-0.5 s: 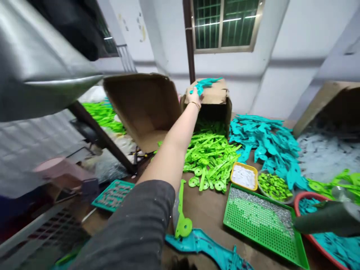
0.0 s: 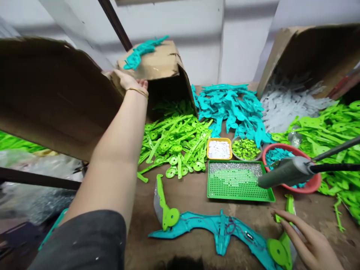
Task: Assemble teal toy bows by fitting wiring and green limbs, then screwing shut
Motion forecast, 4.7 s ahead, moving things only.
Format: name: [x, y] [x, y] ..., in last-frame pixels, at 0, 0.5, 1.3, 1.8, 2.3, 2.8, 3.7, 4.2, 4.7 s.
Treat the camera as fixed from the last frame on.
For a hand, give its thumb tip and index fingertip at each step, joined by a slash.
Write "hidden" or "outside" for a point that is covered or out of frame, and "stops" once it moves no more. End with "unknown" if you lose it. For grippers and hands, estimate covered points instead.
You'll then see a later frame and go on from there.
teal bow shell half: hidden hidden [218, 119] [195, 130] [198, 133] [195, 137] [175, 156] [188, 216] outside
small green peg: [278, 218] [285, 214] [257, 210] [229, 205] [216, 210] [209, 219] [223, 222] hidden hidden
left hand: [114, 59]/[138, 68] [229, 124]/[226, 124] [227, 111]/[221, 113] [217, 170]/[223, 149] [204, 159]/[220, 156] [202, 164]/[218, 160] [187, 200]/[190, 181] unknown
right hand: [284, 227]/[276, 214] [290, 222]/[283, 210] [261, 219]/[254, 207] [232, 213]/[229, 205] [220, 216]/[213, 214] [215, 223]/[209, 220] [216, 202]/[214, 213] [215, 214]/[215, 220] [226, 145]/[234, 149]

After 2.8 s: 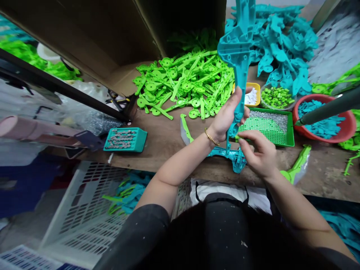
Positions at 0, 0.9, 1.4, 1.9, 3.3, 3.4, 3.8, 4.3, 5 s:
teal bow shell half: [238, 47] [213, 70] [220, 132] [224, 178] [225, 179] [232, 161] [197, 130] [249, 151] [251, 154]
small green peg: [237, 137] [245, 146] hidden hidden hidden hidden hidden hidden hidden
small green peg: hidden hidden hidden hidden [177, 154] [180, 124] [192, 141] hidden hidden
left hand: [239, 87]/[255, 88] [229, 109]/[225, 101] unknown
right hand: [241, 141]/[238, 137] [242, 130]/[236, 140] [238, 140]/[234, 147] [257, 84]/[263, 92] [228, 170]/[224, 167] [230, 158]/[229, 158] [226, 154]/[218, 128] [268, 169]/[272, 146] [271, 165]/[274, 151]

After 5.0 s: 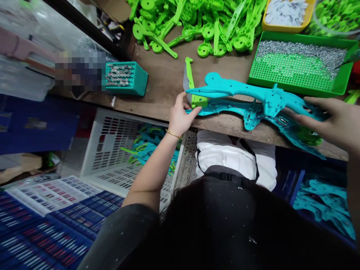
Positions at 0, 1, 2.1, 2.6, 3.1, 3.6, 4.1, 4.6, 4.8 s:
teal bow shell half: [273, 100] [255, 110] [256, 111] [256, 110] [255, 110] [254, 113] stops
left hand: [200, 109]/[189, 95] [176, 114]/[172, 102] [253, 131]/[263, 100] [251, 127]/[262, 101] [252, 128]/[263, 102] [251, 133]/[261, 105] stops
right hand: [296, 117]/[304, 101] [280, 122]/[283, 103] [270, 118]/[275, 109] [263, 129]/[263, 118] [264, 129]/[265, 117] [276, 137]/[276, 126] [274, 142]/[271, 133] [260, 132]/[262, 121] [258, 131]/[259, 121]

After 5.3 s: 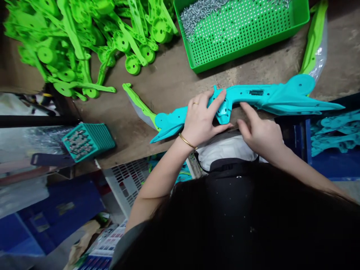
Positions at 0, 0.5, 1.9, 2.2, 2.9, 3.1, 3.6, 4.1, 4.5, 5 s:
teal bow shell half: [225, 102] [224, 104] [250, 83] [246, 86] [232, 93] [229, 92] [233, 80] [240, 78] [231, 83] [226, 91]
wired teal bow half with green limbs: [225, 110] [225, 110] [251, 90] [250, 90] [238, 98] [241, 90] [243, 83] [246, 82] [240, 85] [239, 94]
right hand: [241, 122]/[244, 103] [329, 101]/[338, 85] [318, 127]/[284, 119] [311, 129]/[286, 115] [310, 103]/[299, 106] [307, 113]/[293, 116] [301, 124]/[298, 118] [302, 119]/[293, 116] [298, 120]/[288, 116] [295, 121]/[289, 117]

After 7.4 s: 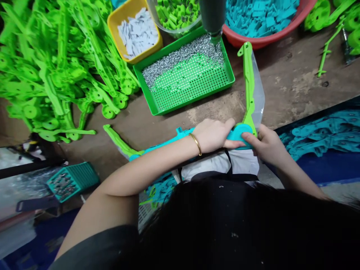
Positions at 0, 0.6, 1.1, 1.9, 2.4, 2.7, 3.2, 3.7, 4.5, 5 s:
teal bow shell half: [184, 140] [196, 144] [201, 140] [204, 130] [203, 128] [203, 132] stops
wired teal bow half with green limbs: [186, 146] [197, 150] [203, 147] [206, 137] [204, 134] [204, 139] stops
thin metal tool: [346, 43] [346, 43] [346, 43] [346, 43] [346, 43] [296, 79] [223, 133] [222, 138] [217, 141] [218, 138]
left hand: [245, 146]/[228, 128] [213, 126]/[201, 123] [188, 135]/[181, 144] [212, 146]/[202, 121] [210, 138]/[210, 118] [212, 152]/[209, 117] [212, 156]/[210, 120] [210, 154]/[209, 122] stops
right hand: [243, 135]/[245, 134] [250, 132]/[264, 136] [259, 127]/[271, 129] [254, 118]/[271, 113] [333, 61]/[353, 50] [351, 75]/outside [235, 135]/[234, 126] [235, 138]/[234, 130] [230, 141]/[228, 132] [231, 138]/[229, 129]

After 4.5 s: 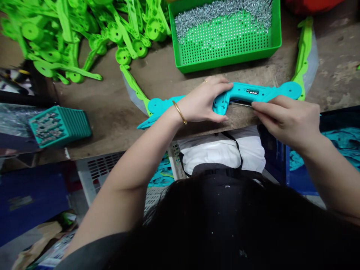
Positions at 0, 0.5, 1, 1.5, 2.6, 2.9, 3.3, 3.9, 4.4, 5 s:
thin metal tool: [244, 105] [243, 104] [242, 102] [246, 105] [245, 109] [243, 107] [249, 109] [245, 104] [249, 108] outside
left hand: [230, 122]/[235, 89] [230, 122]/[236, 88] [227, 120]/[238, 89] [227, 118]/[238, 89] [229, 118]/[238, 93] [228, 118]/[239, 92] [229, 119]/[239, 93] [229, 119]/[238, 93] [229, 119]/[238, 91] [234, 95]/[230, 94]
right hand: [257, 111]/[253, 105] [256, 110]/[253, 103] [255, 107]/[254, 103] [255, 112]/[257, 103] [261, 116]/[260, 109] [259, 114]/[258, 106] [264, 117]/[264, 109] [258, 110]/[259, 103] [265, 118]/[264, 109] outside

